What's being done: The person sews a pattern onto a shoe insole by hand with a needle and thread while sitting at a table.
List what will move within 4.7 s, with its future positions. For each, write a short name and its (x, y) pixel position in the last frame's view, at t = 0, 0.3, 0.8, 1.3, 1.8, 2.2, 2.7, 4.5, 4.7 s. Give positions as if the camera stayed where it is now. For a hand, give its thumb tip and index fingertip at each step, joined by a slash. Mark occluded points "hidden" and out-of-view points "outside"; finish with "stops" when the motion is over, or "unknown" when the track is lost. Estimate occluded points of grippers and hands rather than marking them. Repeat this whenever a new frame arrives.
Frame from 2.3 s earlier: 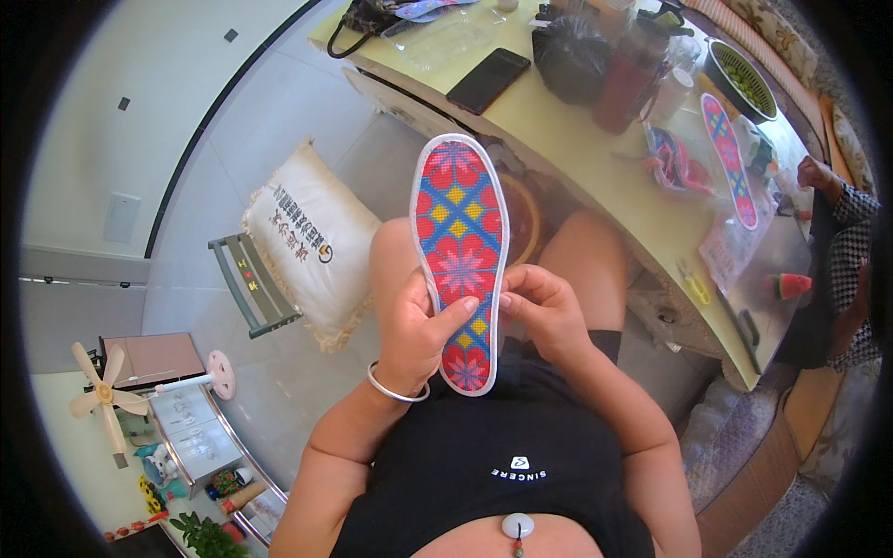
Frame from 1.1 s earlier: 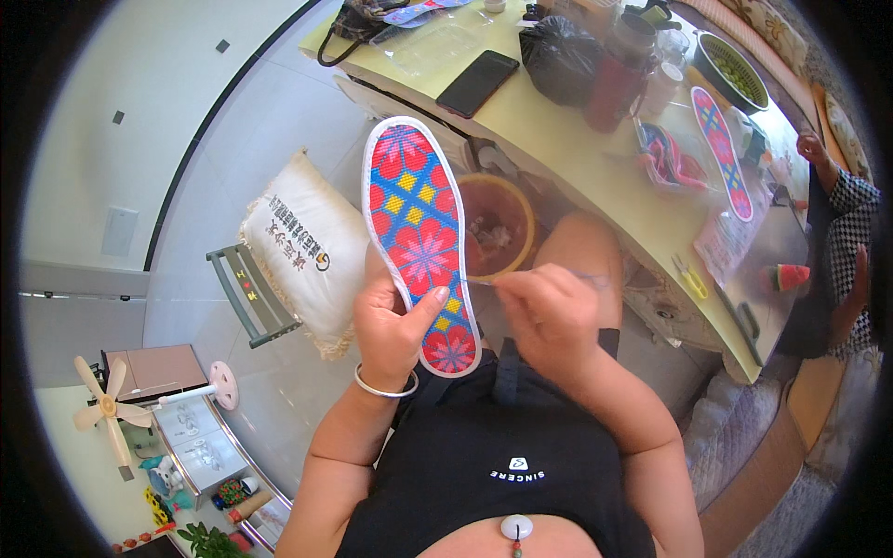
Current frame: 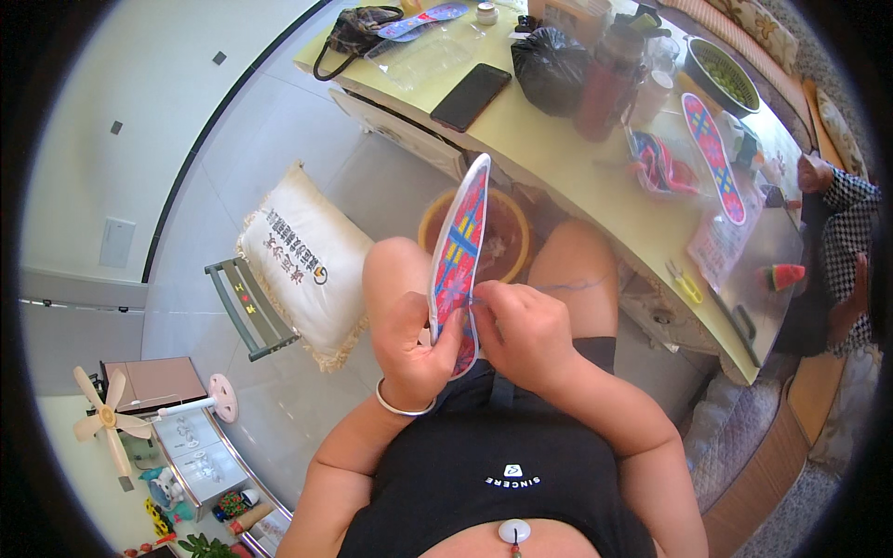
red cross-stitched insole: (458, 268) (459, 269) (455, 265) (243, 284) (431, 282) (434, 286) (435, 284) (302, 249) (311, 247)
needle with blue thread: (470, 297) (473, 300) (674, 291) (782, 281) (448, 309) (438, 315) (443, 313) (837, 262) (795, 268)
left hand: (455, 313)/(448, 289) (458, 310)/(448, 298) (459, 309)/(455, 267) (241, 285)/(246, 278) (415, 288)/(447, 304) (419, 287)/(459, 286) (426, 293)/(460, 286) (312, 270)/(308, 265) (322, 273)/(316, 265)
right hand: (485, 310)/(486, 305) (486, 302)/(495, 300) (517, 266)/(512, 268) (811, 284)/(811, 278) (463, 322)/(467, 317) (457, 327)/(457, 319) (459, 324)/(465, 318) (844, 288)/(845, 281) unknown

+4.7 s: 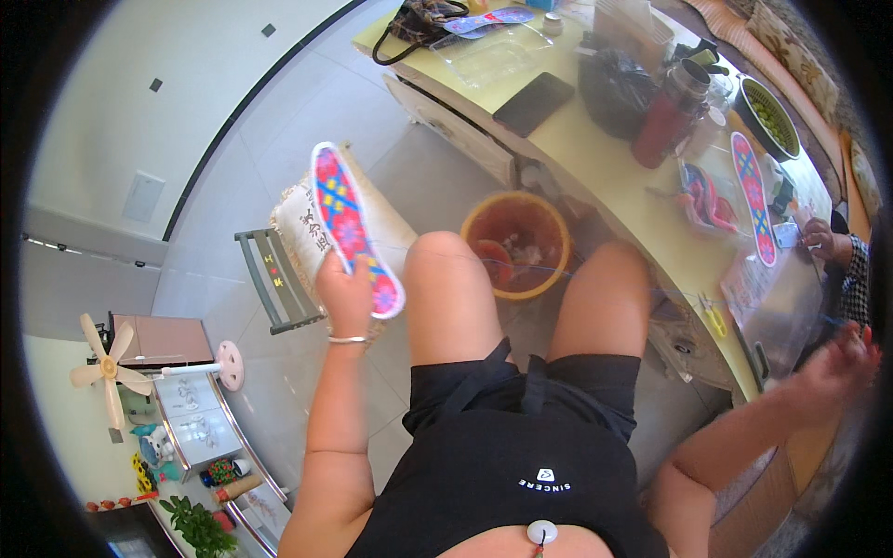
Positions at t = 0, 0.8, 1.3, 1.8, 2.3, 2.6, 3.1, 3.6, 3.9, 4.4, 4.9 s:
red cross-stitched insole: (352, 233) (488, 261) (504, 265) (501, 265) (516, 274) (508, 261) (314, 254) (440, 266) (479, 274) (486, 277) (492, 278)
needle with blue thread: (814, 306) (522, 300) (526, 297) (541, 305) (638, 289) (687, 279) (751, 265) (576, 267) (484, 306) stops
left hand: (360, 261)/(355, 252) (509, 311)/(507, 292) (509, 313)/(505, 284) (504, 314)/(503, 270) (514, 314)/(516, 274) (513, 310)/(519, 268) (316, 265)/(322, 259) (420, 270)/(459, 280) (458, 281)/(504, 288) (466, 283)/(510, 279) (470, 287)/(512, 277)

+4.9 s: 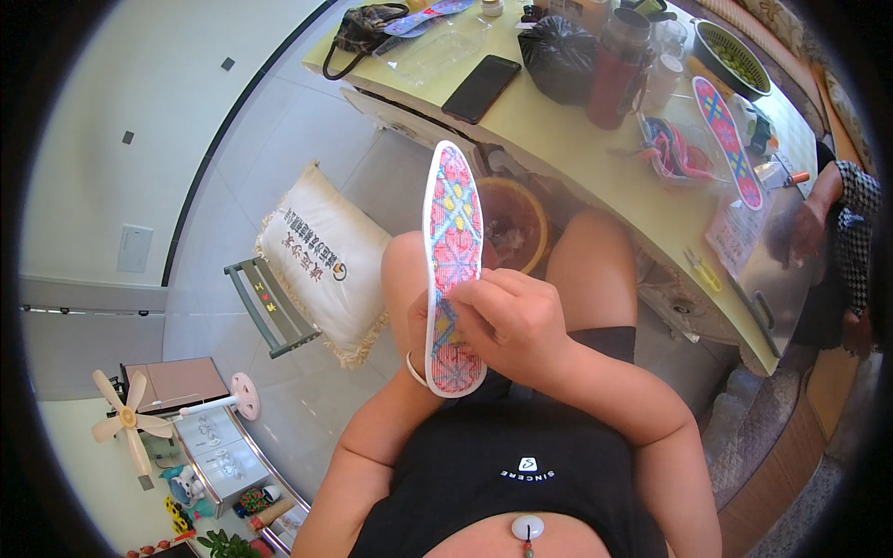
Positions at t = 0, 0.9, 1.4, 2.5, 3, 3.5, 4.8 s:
red cross-stitched insole: (455, 268) (457, 267) (476, 262) (469, 263) (435, 279) (440, 278) (471, 273)
left hand: (433, 280)/(476, 264) (441, 279)/(474, 276) (478, 294)/(465, 275) (476, 302)/(461, 277) (411, 279)/(467, 278) (411, 278)/(462, 271) (485, 310)/(469, 272)
right hand: (460, 306)/(465, 298) (470, 299)/(469, 291) (501, 290)/(492, 289) (496, 292)/(484, 284) (462, 311)/(463, 306) (452, 314)/(457, 307) (503, 301)/(496, 299)

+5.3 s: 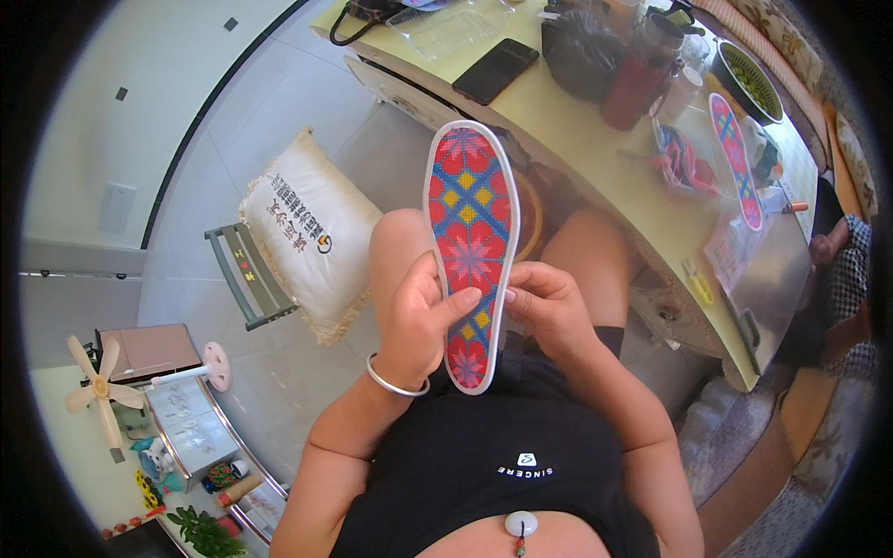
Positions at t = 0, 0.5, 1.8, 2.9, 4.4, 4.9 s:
red cross-stitched insole: (470, 255) (454, 269) (490, 282) (487, 272) (458, 283) (455, 283)
needle with blue thread: hidden (460, 292) hidden hidden (466, 307) (469, 309)
left hand: (477, 287)/(477, 256) (431, 280)/(459, 294) (499, 319)/(490, 273) (498, 307)/(491, 263) (441, 288)/(478, 294) (438, 286)/(477, 288)
right hand: (501, 291)/(492, 286) (467, 310)/(474, 304) (510, 310)/(500, 307) (516, 302)/(500, 295) (470, 322)/(484, 319) (475, 322)/(489, 319)

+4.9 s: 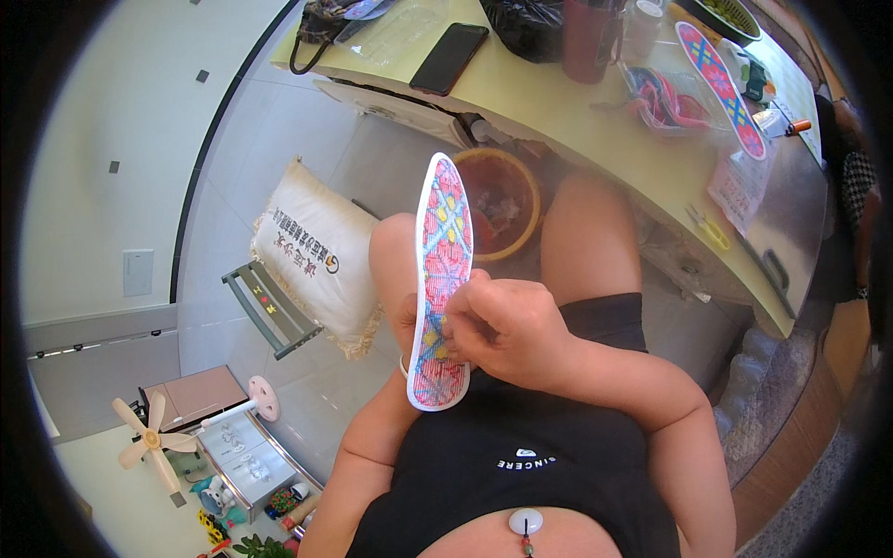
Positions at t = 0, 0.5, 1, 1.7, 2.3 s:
red cross-stitched insole: (442, 282) (444, 282) (442, 266) (459, 274) (459, 269)
needle with blue thread: (445, 308) (448, 309) (475, 294) hidden hidden
left hand: (425, 288)/(466, 282) (426, 293)/(468, 283) (443, 294)/(457, 262) (476, 311)/(462, 268) (482, 315)/(466, 267)
right hand: (454, 321)/(467, 315) (457, 323)/(469, 318) (481, 293)/(481, 292) (493, 295)/(482, 293) (496, 292)/(480, 284)

